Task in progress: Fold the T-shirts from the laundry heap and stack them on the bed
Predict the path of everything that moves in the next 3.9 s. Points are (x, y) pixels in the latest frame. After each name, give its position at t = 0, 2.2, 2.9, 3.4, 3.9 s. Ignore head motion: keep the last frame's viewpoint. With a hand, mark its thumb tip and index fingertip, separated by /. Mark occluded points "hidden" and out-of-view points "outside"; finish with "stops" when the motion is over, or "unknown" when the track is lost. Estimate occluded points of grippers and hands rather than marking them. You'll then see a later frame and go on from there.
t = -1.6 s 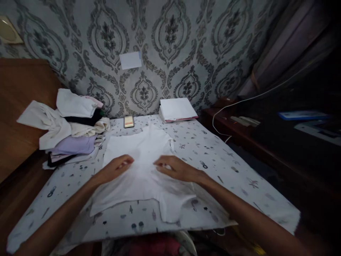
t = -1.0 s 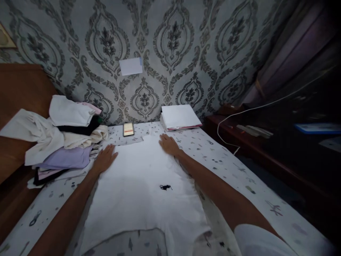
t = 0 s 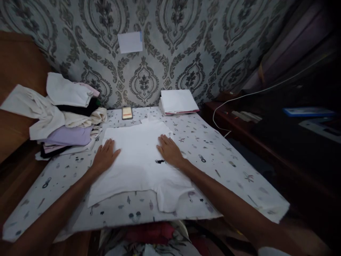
white T-shirt with black logo: (136, 162) (138, 148) stops
left hand: (118, 150)/(113, 142) (107, 151)/(106, 152) (118, 158)/(121, 147) (115, 133)/(115, 129) (113, 129)/(113, 129)
right hand: (158, 146)/(159, 138) (174, 148)/(172, 147) (155, 147)/(155, 137) (155, 120)/(155, 118) (152, 112)/(153, 112)

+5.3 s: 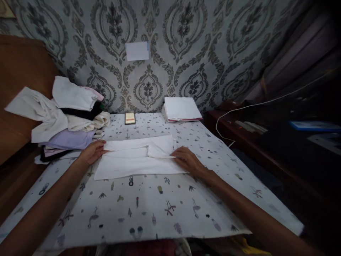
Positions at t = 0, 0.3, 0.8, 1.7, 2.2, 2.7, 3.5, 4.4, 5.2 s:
white T-shirt with black logo: (139, 157) (137, 157) (139, 159) (138, 159) (135, 158) (137, 158) (139, 158) (143, 159) (153, 154)
left hand: (105, 143)/(104, 142) (110, 141)/(110, 138) (108, 143)/(110, 140) (120, 146)/(114, 140) (119, 146)/(113, 140) (162, 143)/(160, 137) (114, 145)/(113, 139) (104, 146)/(108, 142) (135, 129)/(135, 126)
right hand: (174, 157)/(170, 158) (168, 158)/(161, 155) (168, 150)/(162, 147) (151, 145)/(154, 138) (144, 155)/(143, 144) (163, 141)/(161, 136) (159, 142)/(159, 137) (106, 180)/(109, 169) (141, 162)/(141, 158)

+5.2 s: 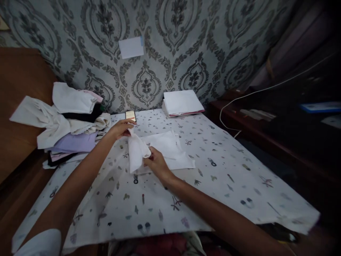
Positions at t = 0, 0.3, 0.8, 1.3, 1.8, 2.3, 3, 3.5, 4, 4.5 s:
left hand: (136, 127)/(136, 125) (154, 131)/(150, 134) (151, 132)/(150, 133) (151, 133)/(151, 134) (143, 134)/(143, 135) (141, 151)/(142, 151) (130, 194)/(140, 180) (147, 155)/(146, 144) (150, 159)/(143, 145) (145, 150)/(137, 140)
right hand: (143, 160)/(143, 156) (157, 158)/(156, 157) (157, 159)/(161, 162) (163, 160)/(157, 153) (146, 143)/(146, 137) (145, 145)/(147, 138) (145, 145)/(147, 138) (149, 151)/(145, 142) (146, 141)/(147, 135) (147, 142)/(146, 136)

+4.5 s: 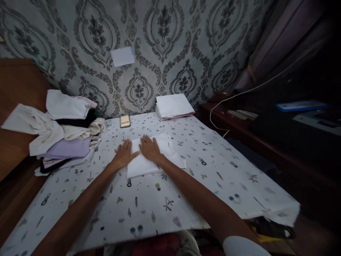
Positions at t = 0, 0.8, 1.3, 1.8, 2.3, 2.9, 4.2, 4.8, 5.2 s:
white T-shirt with black logo: (152, 155) (152, 152) (168, 151) (168, 148) (167, 147) (165, 148) (166, 149) (169, 154) (170, 138)
left hand: (139, 153)/(131, 143) (145, 143)/(141, 134) (163, 146)/(164, 141) (162, 161)/(169, 146) (169, 167)/(174, 152) (168, 153)/(168, 141) (183, 174)/(181, 159) (164, 157)/(155, 152) (159, 140)/(159, 137)
right hand: (140, 144)/(140, 139) (164, 137)/(158, 138) (173, 147)/(168, 136) (171, 144)/(166, 134) (171, 139)/(169, 131) (159, 148)/(161, 137) (172, 135)/(170, 135) (162, 141)/(161, 136) (180, 123)/(180, 123)

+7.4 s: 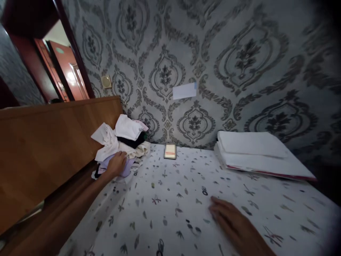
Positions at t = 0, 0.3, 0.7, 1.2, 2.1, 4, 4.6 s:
plain white T-shirt: (129, 128) (127, 126) (135, 111) outside (166, 234) (175, 243) (172, 252)
left hand: (124, 157)/(126, 155) (127, 136)/(129, 136) (122, 102)/(123, 105) (168, 208)/(168, 208) (121, 171)/(117, 170) unknown
right hand: (214, 214)/(208, 208) (204, 222)/(196, 210) (202, 213)/(197, 202) (190, 250)/(188, 237) (235, 219)/(233, 221) outside (248, 223)/(245, 225)

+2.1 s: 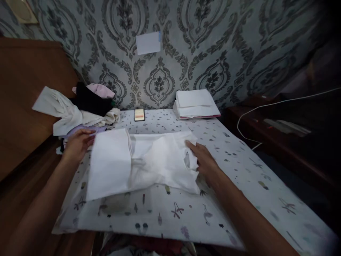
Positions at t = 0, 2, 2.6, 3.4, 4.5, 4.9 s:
plain white T-shirt: (143, 162) (150, 164) (148, 173) (148, 165) (161, 161) (168, 162)
right hand: (184, 142)/(183, 144) (207, 200)/(202, 200) (190, 143)/(188, 144) (176, 119)/(175, 117) (225, 168)/(229, 176) (239, 165)/(236, 161)

